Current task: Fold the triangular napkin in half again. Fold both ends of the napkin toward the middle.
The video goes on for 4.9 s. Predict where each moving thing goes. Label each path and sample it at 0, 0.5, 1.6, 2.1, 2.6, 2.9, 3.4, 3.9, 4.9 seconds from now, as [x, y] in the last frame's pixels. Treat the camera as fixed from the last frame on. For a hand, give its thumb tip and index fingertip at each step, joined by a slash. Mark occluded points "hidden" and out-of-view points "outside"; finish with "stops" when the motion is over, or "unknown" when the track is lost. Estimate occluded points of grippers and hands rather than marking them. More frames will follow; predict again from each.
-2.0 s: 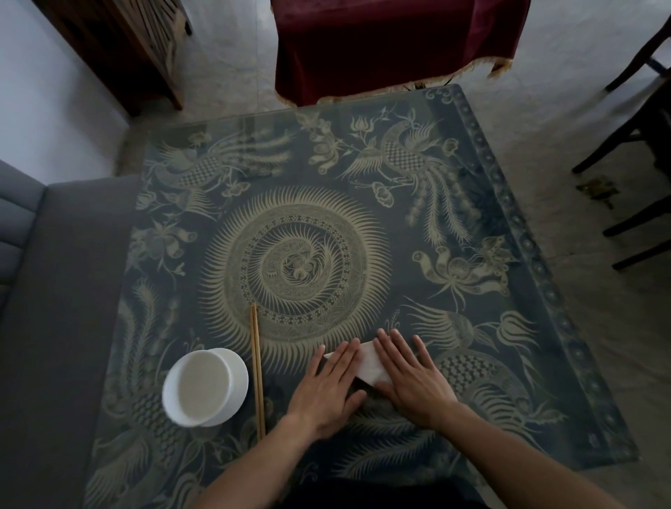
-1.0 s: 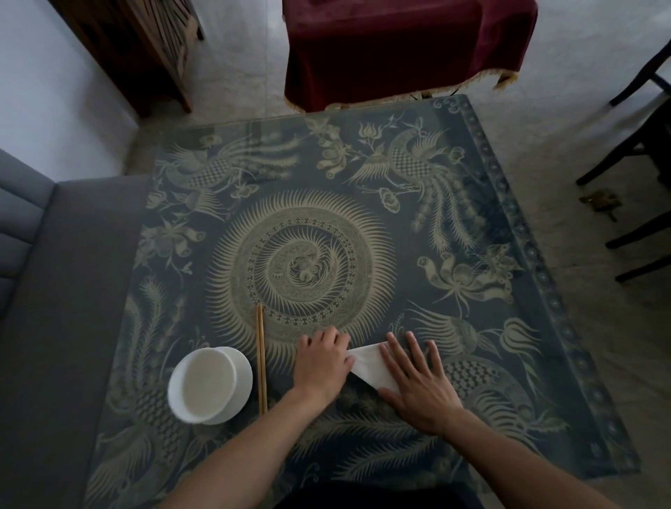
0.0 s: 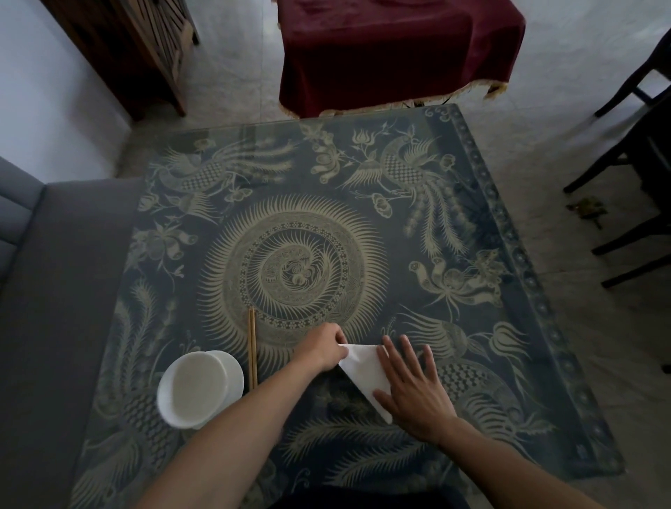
white paper napkin: [366, 369] [355, 360] [358, 363] [363, 360] [351, 364] [351, 366] [353, 363] [354, 365] [361, 364]
left hand: [344, 346]/[345, 344] [345, 335]/[352, 325] [351, 386]/[352, 370] [359, 389]/[355, 375] [347, 411]/[352, 387] [340, 426]/[349, 392] [342, 395]/[346, 370] [337, 386]/[337, 352] [353, 367]/[355, 346]
right hand: [377, 390]/[382, 349] [370, 394]/[366, 364] [388, 358]/[389, 353] [390, 348]/[394, 346] [364, 389]/[365, 348] [365, 394]/[367, 351] [357, 408]/[350, 362] [353, 415]/[340, 375] [368, 373]/[377, 350]

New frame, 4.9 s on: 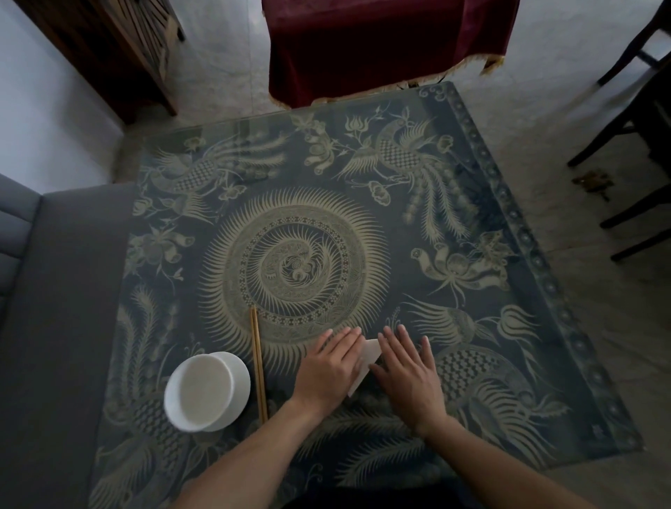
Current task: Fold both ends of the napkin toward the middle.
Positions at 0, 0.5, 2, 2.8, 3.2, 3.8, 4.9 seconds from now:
white paper napkin: [367, 356] [361, 357] [356, 355] [357, 356] [356, 357] [356, 359] [363, 371]
left hand: [359, 359]/[360, 338] [373, 388]/[368, 344] [346, 400]/[348, 360] [352, 410]/[347, 363] [342, 421]/[343, 377] [339, 427]/[349, 384] [364, 354]/[361, 345]
right hand: [374, 365]/[383, 341] [360, 387]/[380, 340] [343, 384]/[380, 334] [344, 402]/[382, 334] [344, 402]/[381, 335] [346, 403]/[381, 333] [394, 362]/[405, 331]

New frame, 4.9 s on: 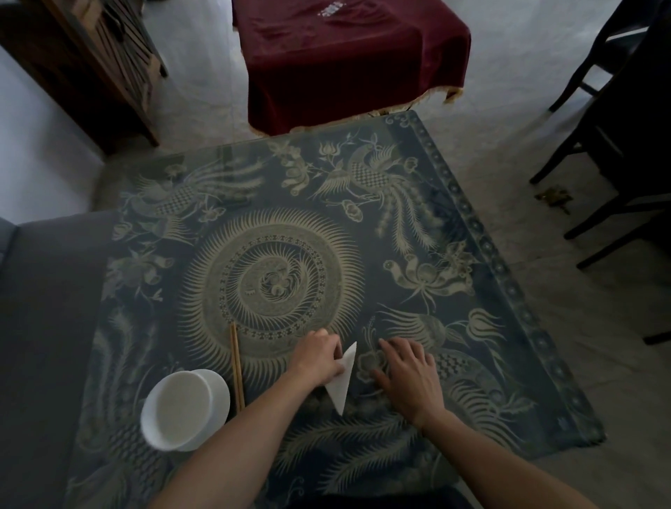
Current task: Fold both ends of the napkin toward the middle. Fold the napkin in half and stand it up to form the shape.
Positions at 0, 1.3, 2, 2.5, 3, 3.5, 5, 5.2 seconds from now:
white paper napkin: [341, 380] [347, 375] [349, 384] [351, 389] [351, 387] [351, 390] [356, 385] [350, 379]
left hand: [342, 364]/[338, 355] [334, 376]/[336, 363] [329, 373]/[332, 368] [328, 377]/[334, 375] [329, 383]/[334, 381] [334, 398]/[335, 386] [347, 423]/[354, 386] [343, 426]/[350, 387]
right hand: [370, 369]/[380, 339] [350, 378]/[354, 369] [359, 373]/[365, 367] [367, 378]/[366, 377] [353, 403]/[355, 374] [359, 412]/[355, 370] [378, 418]/[367, 389] [360, 416]/[362, 375]

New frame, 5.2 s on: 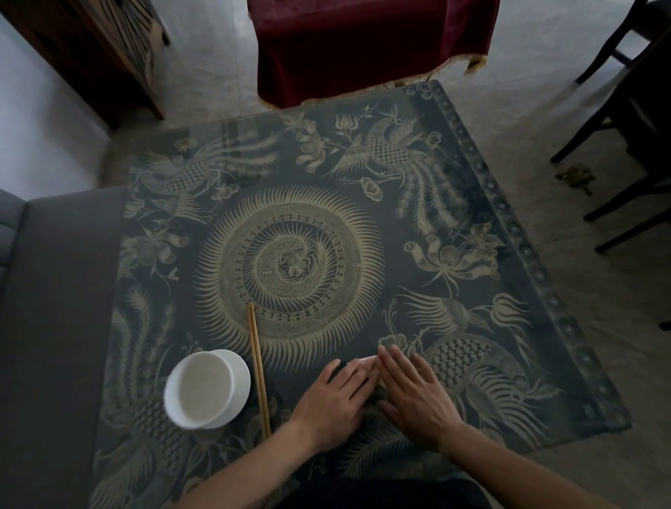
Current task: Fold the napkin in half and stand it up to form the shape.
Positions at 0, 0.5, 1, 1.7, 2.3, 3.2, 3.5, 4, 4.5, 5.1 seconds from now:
left hand: [364, 408]/[370, 370] [362, 414]/[371, 373] [348, 403]/[351, 364] [374, 407]/[371, 359] [367, 417]/[376, 363] [336, 419]/[351, 372] [336, 410]/[354, 369] [363, 364]/[358, 346] [368, 364]/[360, 362] [350, 362]/[354, 356]
right hand: [381, 399]/[382, 358] [379, 397]/[380, 357] [387, 388]/[381, 353] [394, 416]/[388, 372] [408, 410]/[385, 381] [408, 408]/[379, 375] [417, 398]/[375, 377] [428, 392]/[377, 378] [405, 388]/[388, 372] [358, 355]/[357, 368]

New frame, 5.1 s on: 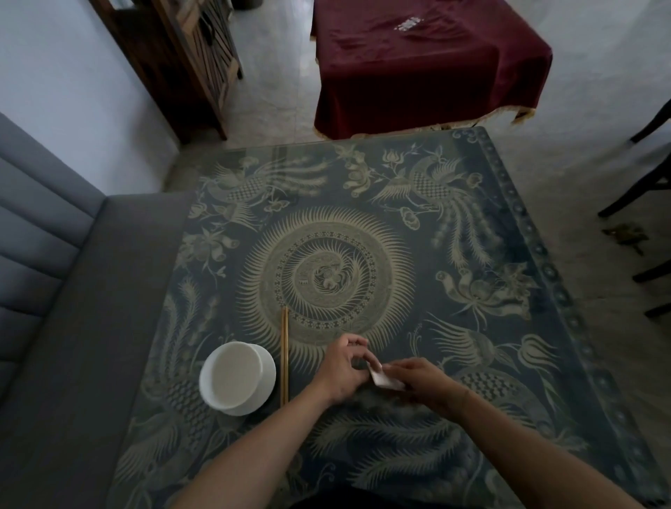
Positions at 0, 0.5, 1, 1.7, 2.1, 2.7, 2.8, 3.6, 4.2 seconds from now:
white paper napkin: [385, 378] [351, 363] [322, 367] [313, 365] stops
left hand: [373, 375]/[378, 369] [333, 359]/[335, 357] [320, 378]/[312, 373] [309, 384]/[315, 371] [308, 401]/[316, 371] [304, 409]/[316, 371] [304, 410]/[315, 372] [302, 412]/[313, 376] [311, 407]/[317, 378]
right hand: [382, 369]/[379, 382] [350, 372]/[353, 368] [323, 373]/[332, 369] [325, 366]/[318, 367] [323, 363]/[322, 359] [329, 383]/[320, 358] [329, 383]/[318, 355] [335, 401]/[332, 362] [337, 395]/[330, 359]

